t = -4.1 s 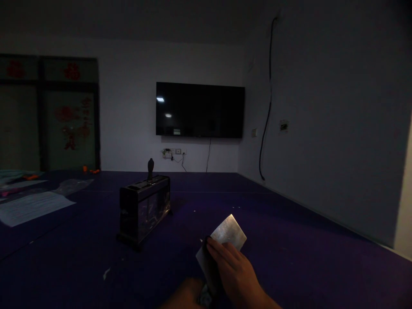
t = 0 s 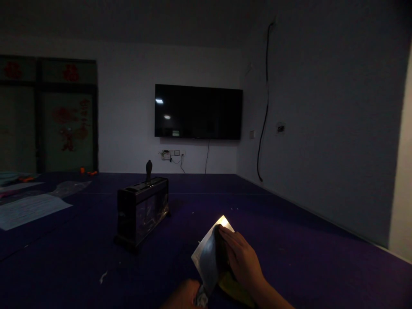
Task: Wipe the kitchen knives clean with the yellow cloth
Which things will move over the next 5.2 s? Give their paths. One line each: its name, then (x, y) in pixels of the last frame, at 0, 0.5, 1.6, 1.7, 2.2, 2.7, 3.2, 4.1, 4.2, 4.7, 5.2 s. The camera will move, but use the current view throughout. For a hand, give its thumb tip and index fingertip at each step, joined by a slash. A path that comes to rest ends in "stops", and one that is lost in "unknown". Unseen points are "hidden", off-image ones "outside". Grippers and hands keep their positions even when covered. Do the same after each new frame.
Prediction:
yellow cloth with dark backing: (228, 274) (230, 276) (211, 276) (208, 278) (208, 283) (229, 277) (218, 277) (211, 284) (216, 283) (228, 278) (225, 277)
left hand: outside outside outside/(211, 307) outside/(209, 305) outside/(207, 294) outside outside/(206, 302) outside/(211, 296) outside/(210, 296) outside/(203, 308) outside/(200, 304)
right hand: (229, 245)/(216, 232) (234, 241)/(221, 229) (215, 268)/(199, 253) (210, 273)/(196, 260) (209, 277)/(195, 267) (235, 243)/(220, 229) (223, 260)/(207, 243) (213, 279)/(198, 272) (219, 272)/(202, 262) (234, 244)/(222, 228) (233, 250)/(218, 233)

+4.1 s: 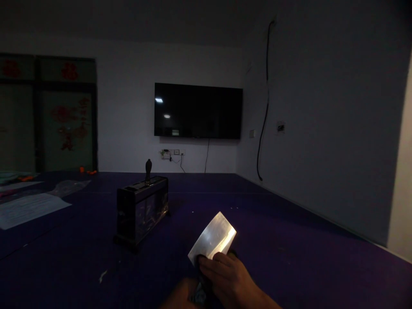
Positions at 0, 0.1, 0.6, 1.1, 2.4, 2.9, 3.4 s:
steel cleaver: (210, 246) (210, 246) (209, 251) (205, 248) (202, 246) (202, 245) (195, 239)
yellow cloth with dark backing: (210, 282) (216, 281) (228, 276) (225, 275) (221, 277) (224, 278) (210, 282)
left hand: outside/(211, 294) outside/(210, 295) outside/(203, 306) outside/(200, 302) (205, 308)/(201, 296) (208, 303)/(201, 295) (204, 285)/(199, 280)
right hand: (213, 277)/(198, 270) (219, 270)/(202, 260) (234, 242)/(222, 227) (233, 248)/(218, 232) (225, 255)/(210, 241) (231, 249)/(217, 231) (211, 277)/(196, 268)

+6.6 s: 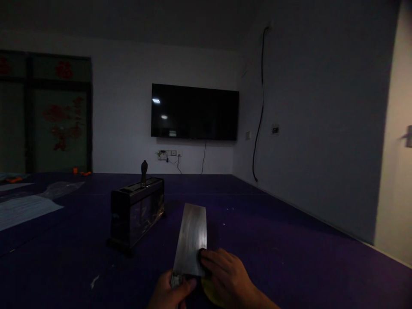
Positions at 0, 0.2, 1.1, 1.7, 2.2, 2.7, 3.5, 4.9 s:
yellow cloth with dark backing: (209, 282) (209, 282) (207, 281) (208, 283) (213, 282) (209, 282) (220, 280) (217, 282)
left hand: (195, 277)/(187, 279) (193, 270)/(187, 280) (187, 266)/(186, 279) (189, 272)/(188, 280) (189, 273)/(187, 282) (189, 271)/(187, 279) (195, 278)/(191, 286) (191, 276)/(189, 284)
right hand: (215, 270)/(199, 263) (217, 271)/(199, 263) (212, 282)/(195, 276) (216, 275)/(199, 266) (218, 264)/(202, 252) (218, 272)/(200, 262) (222, 248)/(209, 239) (219, 255)/(206, 246)

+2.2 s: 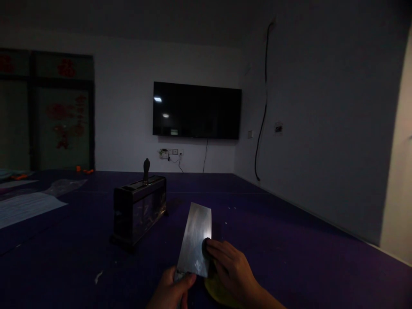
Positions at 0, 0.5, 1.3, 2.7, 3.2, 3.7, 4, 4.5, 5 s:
steel cleaver: (195, 241) (194, 240) (198, 245) (197, 245) (198, 246) (203, 252) (203, 252) (195, 243) (194, 242)
yellow cloth with dark backing: (215, 280) (211, 280) (222, 278) (219, 280) (219, 279) (225, 281) (226, 281) (215, 278) (211, 280)
left hand: (191, 270)/(189, 279) (191, 268)/(189, 277) (198, 275)/(193, 283) (194, 273)/(191, 281) (197, 276)/(192, 284) (199, 281)/(192, 282) (198, 283)/(192, 282) (193, 272)/(191, 279) (192, 269)/(190, 279)
right hand: (220, 263)/(204, 250) (220, 270)/(202, 260) (224, 246)/(211, 237) (221, 253)/(209, 244) (222, 254)/(209, 243) (229, 240)/(218, 228) (229, 240)/(219, 227) (221, 258)/(206, 249) (219, 269)/(202, 260)

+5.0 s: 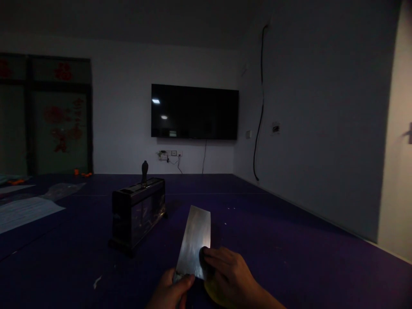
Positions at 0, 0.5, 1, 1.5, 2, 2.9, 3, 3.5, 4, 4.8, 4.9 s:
steel cleaver: (194, 244) (195, 245) (201, 251) (203, 255) (196, 248) (191, 241) (191, 241) (194, 241) (196, 243) (198, 248) (198, 248)
yellow cloth with dark backing: (211, 282) (217, 279) (223, 280) (226, 281) (219, 280) (211, 280) (211, 280) (210, 282) (210, 284) (214, 282) (215, 280)
left hand: (192, 272)/(190, 282) (192, 271)/(191, 282) (196, 279)/(192, 283) (199, 284)/(192, 284) (194, 273)/(192, 283) (191, 268)/(188, 275) (191, 268)/(188, 275) (192, 270)/(189, 274) (196, 273)/(191, 279) (196, 276)/(193, 282) (197, 276)/(192, 282)
right hand: (219, 271)/(201, 262) (222, 257)/(208, 245) (233, 248)/(216, 228) (234, 248)/(215, 225) (223, 256)/(204, 242) (206, 282)/(195, 277) (207, 282)/(194, 277) (206, 280)/(194, 277) (207, 278)/(195, 271) (218, 264)/(201, 249) (219, 262)/(202, 247)

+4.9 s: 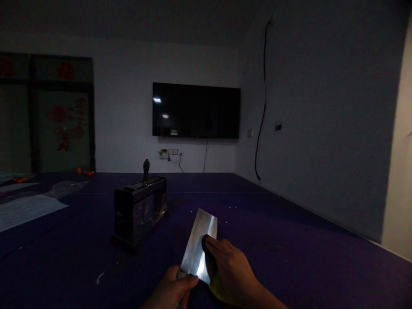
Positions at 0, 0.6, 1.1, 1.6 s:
steel cleaver: (199, 246) (201, 250) (204, 254) (203, 254)
yellow cloth with dark backing: (216, 278) (223, 279) stops
left hand: (198, 274)/(193, 279) (199, 279)/(194, 284) (200, 283)/(194, 284) (198, 284)/(193, 280)
right hand: (220, 260)/(203, 245) (228, 253)/(210, 233) (230, 246)/(217, 225) (230, 247)/(214, 227)

